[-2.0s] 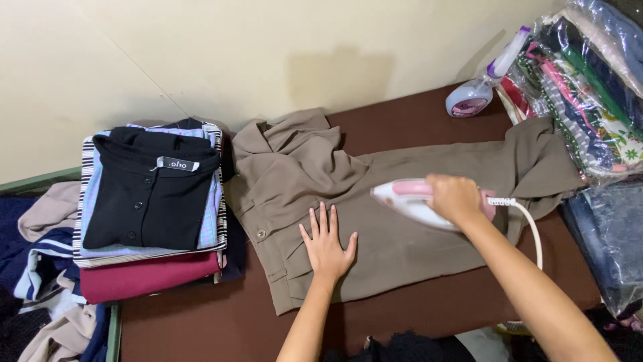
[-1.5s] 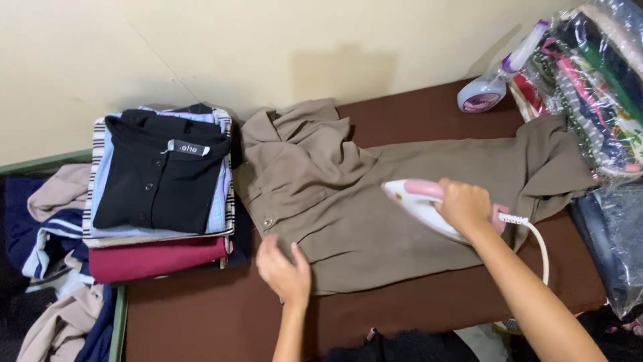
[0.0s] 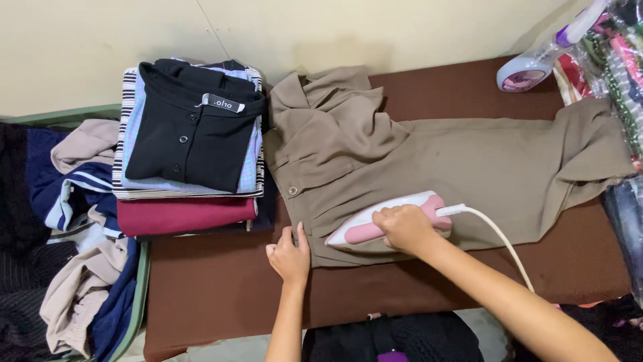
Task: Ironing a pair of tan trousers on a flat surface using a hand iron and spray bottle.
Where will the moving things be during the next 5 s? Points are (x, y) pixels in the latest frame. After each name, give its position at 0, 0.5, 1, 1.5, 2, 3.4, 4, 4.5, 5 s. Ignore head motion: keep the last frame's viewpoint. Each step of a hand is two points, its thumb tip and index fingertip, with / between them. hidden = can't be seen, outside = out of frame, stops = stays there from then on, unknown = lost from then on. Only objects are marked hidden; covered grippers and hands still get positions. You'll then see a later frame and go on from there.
pink and white clothes iron: (390, 223) (457, 217) (405, 223) (472, 217) (463, 213) (455, 213) (418, 211) (393, 215) (378, 221)
right hand: (387, 228)/(385, 223) (460, 226)/(462, 213) (403, 228)/(397, 219) (477, 224)/(478, 215) (468, 222)/(465, 213) (458, 214)/(454, 202) (419, 215)/(414, 203) (394, 216)/(393, 211) (372, 225)/(373, 219)

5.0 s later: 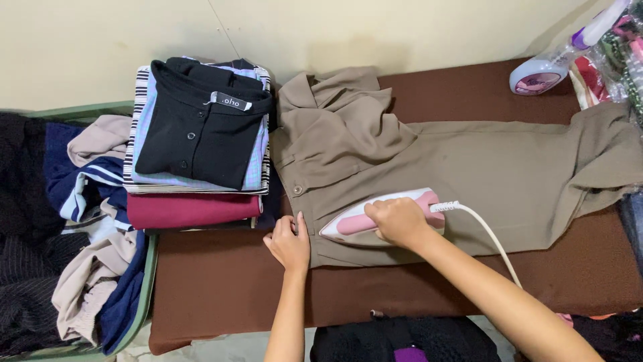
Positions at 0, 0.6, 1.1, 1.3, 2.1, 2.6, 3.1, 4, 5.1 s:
pink and white clothes iron: (383, 218) (395, 220) (501, 195) (474, 191) (436, 190) (419, 188) (455, 210) (451, 188) (407, 189)
left hand: (300, 214)/(296, 224) (300, 214)/(295, 223) (298, 218)/(294, 228) (298, 218)/(289, 215) (322, 227)/(307, 199) (323, 226)/(307, 197) (340, 198)/(335, 193) (353, 205)/(327, 182) (307, 222)/(301, 199)
right hand: (378, 222)/(378, 216) (390, 224)/(389, 218) (502, 185)/(508, 173) (476, 183)/(479, 171) (438, 190)/(435, 181) (420, 183)/(421, 174) (461, 202)/(458, 193) (456, 188)/(454, 180) (405, 190)/(403, 182)

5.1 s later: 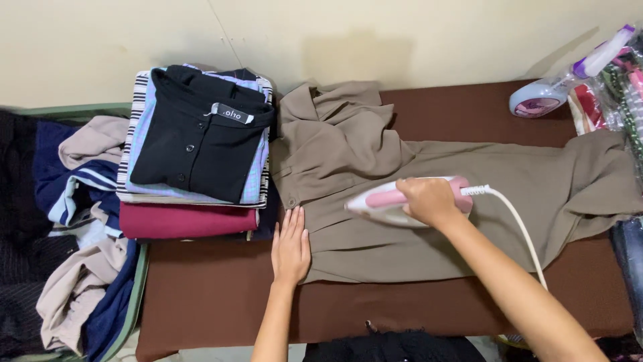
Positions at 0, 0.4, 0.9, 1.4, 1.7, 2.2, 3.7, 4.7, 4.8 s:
pink and white clothes iron: (409, 202) (389, 205) (372, 216) (376, 209) (411, 207) (480, 237) (477, 228) (400, 234) (396, 229)
left hand: (306, 231)/(301, 207) (302, 230)/(297, 209) (301, 230)/(297, 209) (301, 230)/(296, 208) (301, 229)/(296, 208) (301, 228)/(296, 206) (298, 232)/(294, 243) stops
right hand: (407, 203)/(405, 195) (384, 205)/(386, 194) (369, 213)/(367, 206) (373, 206)/(374, 194) (412, 198)/(408, 192) (483, 243)/(480, 233) (483, 218)/(485, 208) (396, 241)/(394, 231) (392, 237)/(392, 229)

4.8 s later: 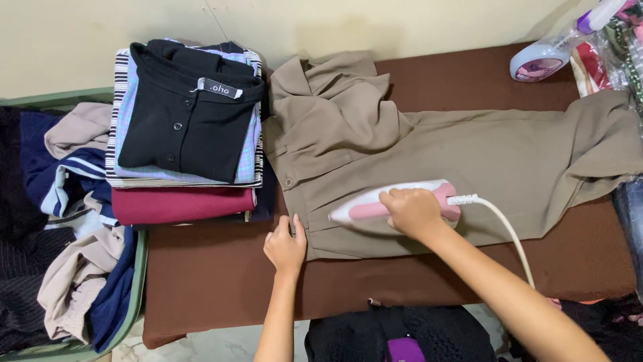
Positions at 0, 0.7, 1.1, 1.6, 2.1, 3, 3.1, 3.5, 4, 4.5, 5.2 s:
pink and white clothes iron: (395, 208) (381, 206) (448, 198) (466, 217) (394, 230) (459, 207) (451, 211) (415, 207) (387, 205) (381, 216) (460, 178)
right hand: (391, 216)/(391, 208) (378, 208)/(379, 201) (454, 198)/(446, 179) (468, 224)/(466, 215) (387, 239)/(382, 226) (461, 207)/(460, 195) (451, 214)/(446, 204) (412, 215)/(407, 203) (385, 206)/(382, 196) (379, 218)/(374, 210) (459, 173)/(462, 161)

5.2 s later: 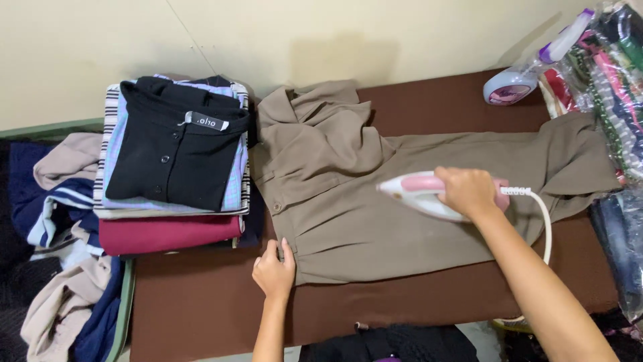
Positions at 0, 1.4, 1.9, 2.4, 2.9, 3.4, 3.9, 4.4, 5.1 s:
pink and white clothes iron: (442, 195) (373, 207) (358, 217) (479, 198) (459, 192) (443, 193) (429, 195) (399, 196) (393, 196)
left hand: (283, 241)/(279, 252) (289, 228)/(276, 205) (287, 227)/(276, 203) (288, 227)/(276, 203) (372, 224)/(351, 194) (394, 235)/(373, 201) (353, 225)/(325, 201) (308, 230)/(296, 211) (303, 232)/(293, 214)
right hand: (441, 191)/(443, 178) (367, 206)/(366, 195) (353, 212)/(348, 201) (484, 181)/(488, 173) (438, 171)/(448, 156) (426, 180)/(432, 163) (406, 192)/(407, 175) (377, 201)/(374, 183) (376, 201)/(372, 183)

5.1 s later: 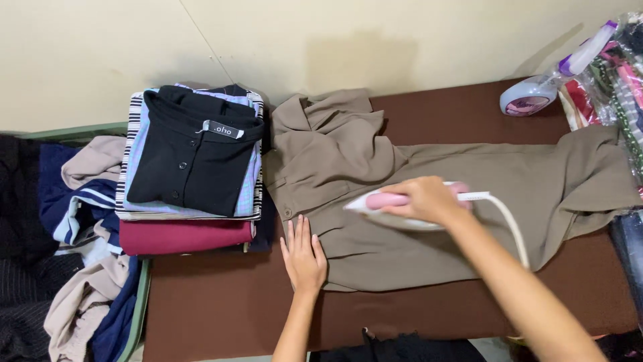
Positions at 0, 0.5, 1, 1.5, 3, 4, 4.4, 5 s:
pink and white clothes iron: (407, 206) (375, 213) (433, 209) (373, 216) (466, 247) (552, 294) (558, 285) (601, 279)
tan trousers: (419, 196) (419, 196) (419, 196) (419, 196) (419, 196) (419, 196) (419, 196) (442, 213)
left hand: (315, 237)/(306, 218) (311, 235)/(301, 219) (310, 235)/(301, 219) (308, 235)/(298, 221) (308, 233)/(297, 219) (305, 231)/(295, 218) (298, 233)/(285, 221) (355, 244)/(341, 253)
right hand: (389, 210)/(385, 192) (352, 220)/(352, 199) (410, 204)/(412, 186) (348, 223)/(348, 201) (452, 250)/(455, 223) (570, 270)/(587, 269) (593, 254)/(594, 273) (500, 203)/(498, 199)

